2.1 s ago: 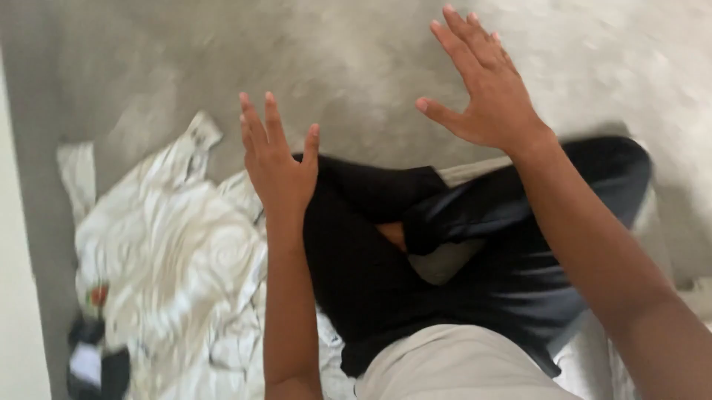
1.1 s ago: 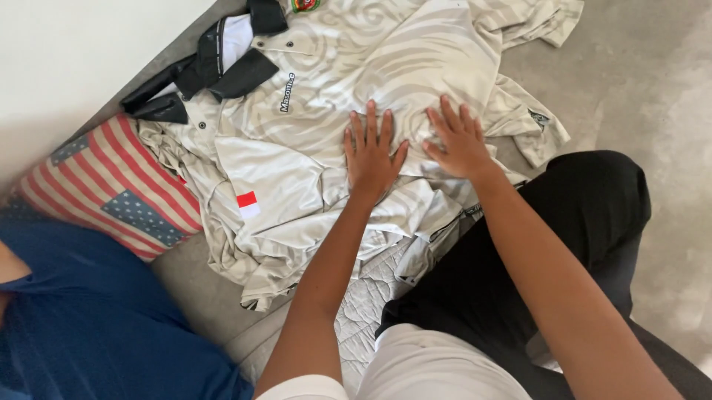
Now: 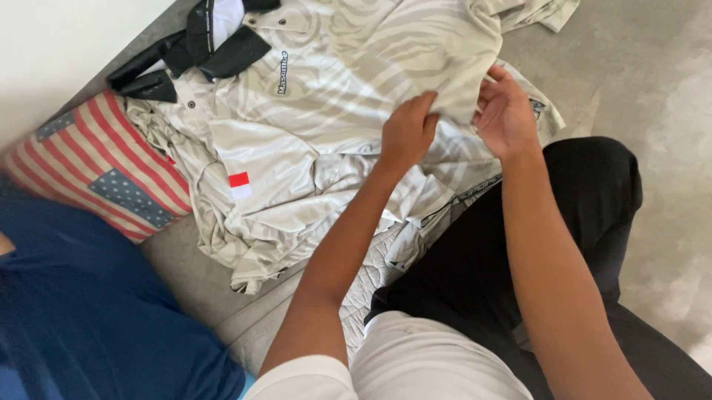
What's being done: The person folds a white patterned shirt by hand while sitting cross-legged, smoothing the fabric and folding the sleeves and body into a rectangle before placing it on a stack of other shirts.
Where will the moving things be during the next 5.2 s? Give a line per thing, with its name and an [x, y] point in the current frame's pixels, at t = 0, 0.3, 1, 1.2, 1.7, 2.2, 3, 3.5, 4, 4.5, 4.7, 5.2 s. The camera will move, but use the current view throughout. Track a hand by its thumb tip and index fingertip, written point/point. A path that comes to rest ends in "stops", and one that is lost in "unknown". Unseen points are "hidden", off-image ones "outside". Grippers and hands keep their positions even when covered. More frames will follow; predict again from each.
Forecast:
white patterned polo shirt with black collar: [362, 61] [370, 58] [374, 63] [359, 70] [318, 74] [312, 59] [300, 52] [315, 47] [380, 98] [445, 131] [453, 111] [504, 95]
left hand: [433, 115]/[434, 95] [446, 119]/[441, 103] [336, 161]/[322, 138] [318, 162]/[317, 147] [333, 159]/[314, 161] [333, 164]/[314, 156] [325, 164]/[311, 156] [328, 167]/[313, 157] [337, 171]/[323, 168] [357, 183]/[329, 152] [334, 171]/[325, 155] [282, 143]/[283, 109]
right hand: [488, 85]/[481, 68] [440, 143]/[447, 104] [521, 89]/[509, 90] [525, 69]/[509, 69] [527, 97]/[527, 76] [522, 82]/[522, 74] [512, 63]/[522, 59] [508, 66]/[517, 58] [507, 77]/[517, 62] [500, 87]/[512, 65] [521, 80]/[534, 54] [647, 9]/outside

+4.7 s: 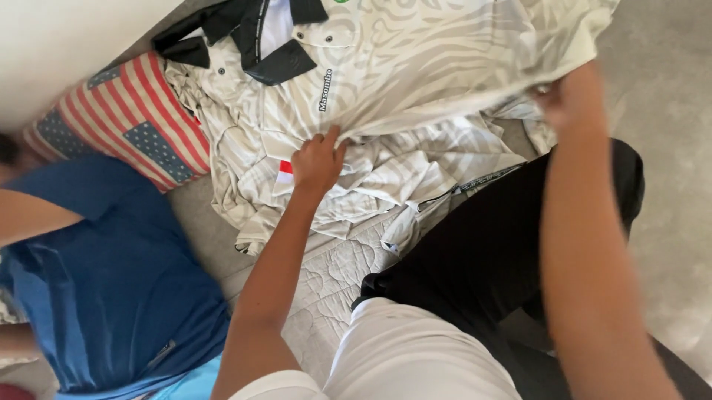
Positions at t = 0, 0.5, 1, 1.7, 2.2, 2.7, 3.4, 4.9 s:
white patterned polo shirt with black collar: [417, 53] [424, 36] [427, 68] [462, 63] [652, 109] outside outside outside
left hand: [342, 144]/[336, 129] [295, 108]/[299, 76] [356, 159]/[335, 122] [363, 141]/[369, 131] [552, 115]/[559, 102] outside outside outside
right hand: [534, 71]/[552, 46] [664, 1]/outside [567, 63]/[583, 62] [636, 89]/[620, 51] outside outside outside outside

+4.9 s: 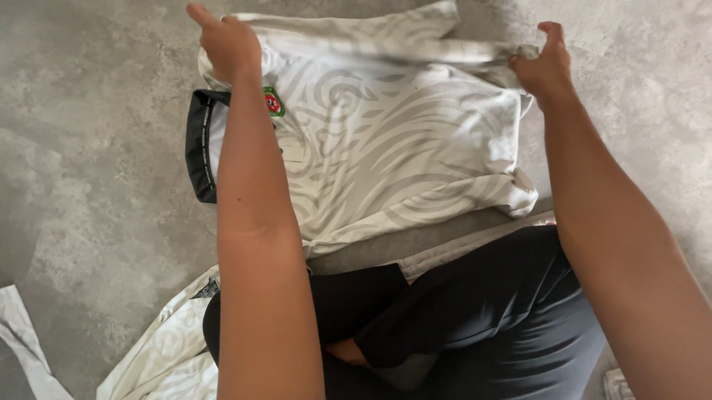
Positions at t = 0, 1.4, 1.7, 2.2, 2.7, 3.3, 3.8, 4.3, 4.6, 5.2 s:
white patterned polo shirt with black collar: [373, 133] [365, 130] [351, 139] [345, 144] [343, 141] [346, 133] [346, 165] [341, 159] [341, 159] [343, 166]
left hand: [219, 22]/[194, 4] [248, 95]/[221, 68] [233, 136]/[197, 125] [253, 142]/[219, 115] [269, 152]/[242, 124] [250, 156]/[224, 132] [298, 253]/[270, 252] [265, 246]/[259, 227] [252, 238]/[248, 232] [285, 284]/[276, 242]
right hand: [515, 59]/[537, 28] [451, 78]/[456, 44] [449, 75]/[453, 46] [408, 115]/[428, 44] [452, 85]/[458, 47] [470, 75]/[492, 49] [501, 152]/[523, 161] [495, 183]/[513, 180] [484, 181]/[498, 167] [525, 193]/[520, 198]

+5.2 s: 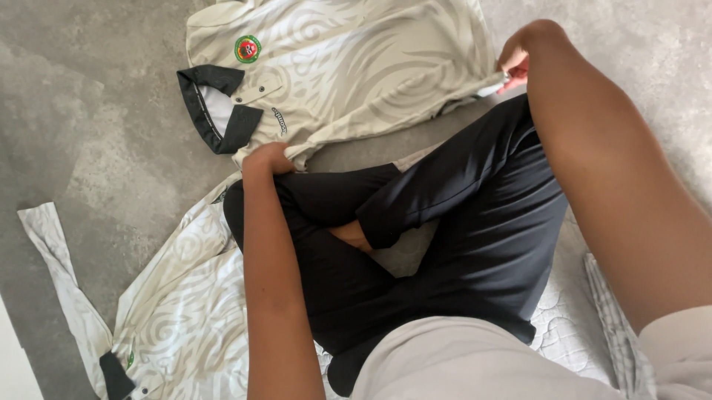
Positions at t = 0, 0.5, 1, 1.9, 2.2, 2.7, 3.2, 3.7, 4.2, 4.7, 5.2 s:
white patterned polo shirt with black collar: [345, 61] [349, 68] [343, 73] [349, 77] [349, 85] [350, 87] [354, 85] [354, 84] [354, 86] [351, 63] [363, 83]
left hand: [296, 172]/[287, 143] [275, 131]/[259, 131] [301, 172]/[274, 156] [303, 147]/[285, 153] [278, 163]/[255, 138] [274, 139]/[266, 120] [234, 98]/[211, 102] [252, 131]/[217, 133] [259, 156]/[254, 158] [218, 99]/[220, 103] [238, 118]/[237, 125]
right hand: [501, 85]/[498, 94] [499, 64]/[494, 72] [484, 66]/[486, 60] [490, 54]/[479, 56] [489, 73]/[492, 70] [483, 65]/[489, 68] [480, 33]/[489, 34] [481, 40]/[496, 40] [478, 56]/[498, 29] [474, 9]/[488, 18] [477, 25]/[473, 21]

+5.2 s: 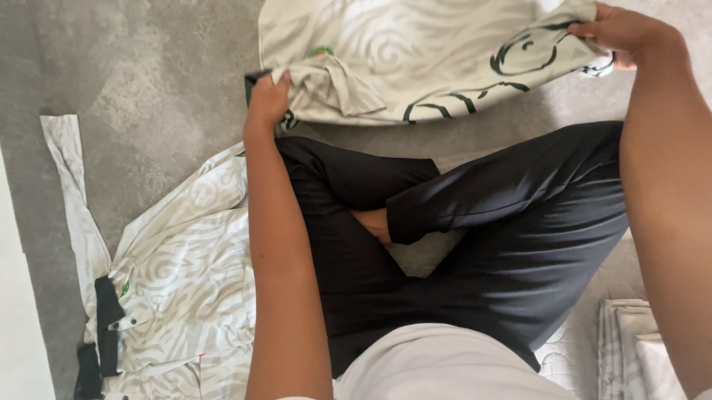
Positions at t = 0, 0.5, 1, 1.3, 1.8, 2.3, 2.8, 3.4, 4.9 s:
white patterned polo shirt with black collar: [423, 64] [426, 78] [427, 50] [431, 72] [437, 58] [423, 61] [421, 50] [419, 53] [411, 48]
left hand: [287, 70]/[282, 78] [298, 131]/[295, 108] [279, 78]/[254, 55] [298, 88]/[286, 104] [296, 60]/[272, 28] [278, 47]/[282, 61] [289, 22]/[280, 7] [263, 46]/[267, 38] [262, 59]/[268, 58]
right hand: [570, 29]/[566, 24] [565, 79]/[590, 41] [576, 17]/[593, 13] [565, 48]/[586, 38] [576, 19]/[570, 9] [566, 28]/[565, 12] [551, 5]/outside [581, 17]/outside [568, 48]/[573, 10]

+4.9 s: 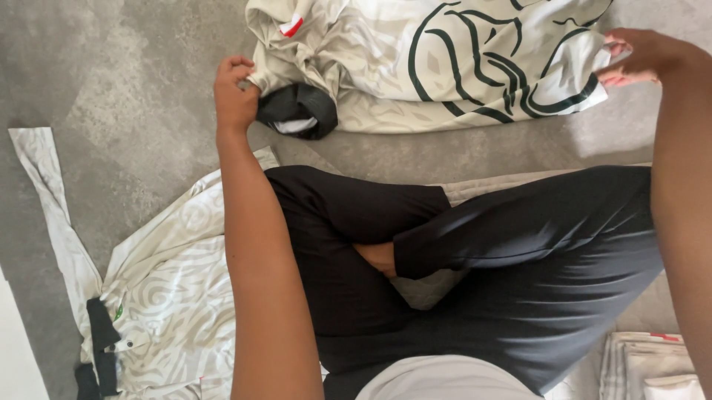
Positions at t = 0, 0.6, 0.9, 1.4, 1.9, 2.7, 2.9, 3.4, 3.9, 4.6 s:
white patterned polo shirt with black collar: [423, 64] [432, 54] [438, 37] [435, 40] [437, 37] [432, 40] [425, 33] [438, 45] [444, 61] [427, 90]
left hand: [257, 79]/[263, 78] [229, 71]/[225, 78] [224, 66]/[235, 61] [283, 122]/[286, 75] [239, 55]/[250, 58] [256, 80]/[262, 65] [226, 57]/[236, 70] [258, 98]/[249, 88] [295, 131]/[283, 87] [422, 152]/[420, 112]
right hand: [601, 80]/[610, 35] [634, 19]/[619, 12] outside/[625, 1] outside/[583, 17] [610, 0]/outside outside outside [634, 5]/[626, 4] [615, 74]/[614, 34] [437, 163]/[425, 142]

